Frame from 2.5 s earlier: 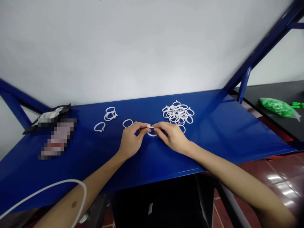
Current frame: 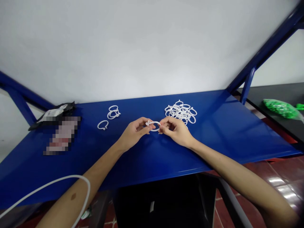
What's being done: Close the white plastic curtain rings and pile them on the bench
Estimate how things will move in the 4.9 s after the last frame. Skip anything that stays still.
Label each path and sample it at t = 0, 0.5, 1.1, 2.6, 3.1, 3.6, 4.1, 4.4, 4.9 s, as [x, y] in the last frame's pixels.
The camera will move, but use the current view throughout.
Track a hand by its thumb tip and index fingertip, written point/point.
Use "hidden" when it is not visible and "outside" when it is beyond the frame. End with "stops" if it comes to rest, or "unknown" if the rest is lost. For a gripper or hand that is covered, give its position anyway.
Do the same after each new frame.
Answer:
white plastic curtain ring: [154, 126] [155, 129] [155, 133] [187, 106] hidden hidden hidden hidden hidden
white plastic curtain ring: [114, 114] [114, 114] [114, 114] hidden [146, 126] [154, 129] [158, 130] stops
white plastic curtain ring: [112, 115] [112, 115] [112, 115] hidden [145, 128] [153, 127] [132, 119] [132, 120] [130, 123]
left hand: [153, 127]/[153, 124] [156, 127]/[152, 127] [155, 132]/[155, 134] [123, 116]/[123, 114] [145, 120]/[148, 121] [151, 122]/[152, 121] [142, 124]/[140, 124] [146, 122]/[146, 122] [155, 128]/[156, 128]
right hand: [159, 127]/[159, 127] [158, 129]/[156, 128] [159, 136]/[158, 138] [183, 104]/[181, 104] [158, 129]/[153, 123] [160, 126]/[157, 124] [160, 126]/[163, 129] [160, 126]/[161, 126] [158, 129]/[159, 130]

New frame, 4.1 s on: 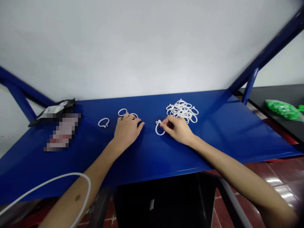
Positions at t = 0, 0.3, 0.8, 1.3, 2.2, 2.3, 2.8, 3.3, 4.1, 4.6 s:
white plastic curtain ring: [160, 129] [159, 128] [158, 129] [159, 128] [197, 110] [199, 110] [198, 111] [198, 111] hidden hidden
white plastic curtain ring: [133, 117] [133, 118] [131, 120] [131, 120] [135, 122] [136, 122] [154, 128] [155, 128] [198, 106] [196, 108]
left hand: [143, 122]/[141, 122] [147, 120]/[147, 121] [156, 127]/[157, 127] [156, 127]/[155, 126] [132, 126]/[140, 120] [133, 125]/[141, 121] [152, 129]/[156, 121] [155, 126]/[155, 125] [128, 113]/[130, 109] [126, 116]/[129, 112]
right hand: [161, 125]/[164, 127] [161, 124]/[163, 125] [159, 127]/[160, 129] [161, 127]/[159, 127] [199, 107]/[201, 107] [200, 106]/[202, 106] [160, 129]/[156, 124] [159, 127]/[157, 126] [200, 101]/[199, 102] [199, 103]/[198, 105]

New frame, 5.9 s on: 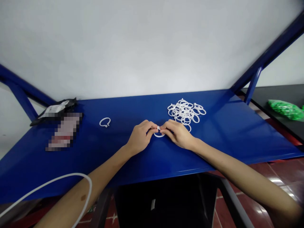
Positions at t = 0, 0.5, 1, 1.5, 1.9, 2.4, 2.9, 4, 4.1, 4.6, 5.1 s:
white plastic curtain ring: [159, 132] [191, 109] [202, 111] [204, 115] stops
white plastic curtain ring: [105, 122] [105, 122] [121, 120] [136, 117] [157, 124] [160, 122] [160, 124] [201, 112] [202, 112] [203, 116] [205, 121]
left hand: [156, 128]/[157, 130] [143, 114]/[143, 111] [117, 116]/[113, 114] [135, 118]/[140, 117] [155, 127]/[155, 127] [152, 121]/[153, 117] [156, 125]/[158, 126] [152, 127]/[152, 122] [152, 127]/[152, 123] [152, 127]/[151, 120] [151, 127]/[150, 119]
right hand: [162, 130]/[161, 132] [185, 107]/[182, 106] [201, 110]/[200, 109] [202, 103]/[200, 101] [163, 128]/[159, 121] [163, 130]/[160, 129] [163, 127]/[162, 121] [197, 104]/[195, 106] [197, 107]/[196, 108] [184, 108]/[182, 105] [154, 159]/[150, 140]

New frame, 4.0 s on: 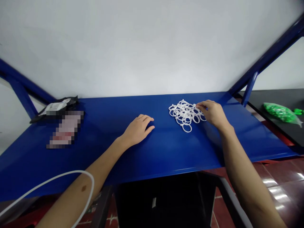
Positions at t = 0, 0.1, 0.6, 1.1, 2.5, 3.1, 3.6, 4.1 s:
white plastic curtain ring: [201, 113] [202, 113] [203, 117] [205, 121] stops
white plastic curtain ring: hidden hidden hidden hidden hidden hidden [188, 114] [165, 129]
left hand: [153, 126]/[154, 122] [153, 127]/[154, 123] [154, 127]/[152, 119] [152, 127]/[151, 119] [152, 127]/[151, 119] [153, 127]/[151, 119] [153, 127]/[152, 119] [163, 128]/[163, 132]
right hand: [197, 105]/[195, 107] [197, 108]/[196, 109] [186, 108]/[183, 106] [156, 158]/[152, 139] [157, 156]/[153, 139] [181, 110]/[188, 104] [180, 114]/[184, 109] [161, 135]/[164, 128]

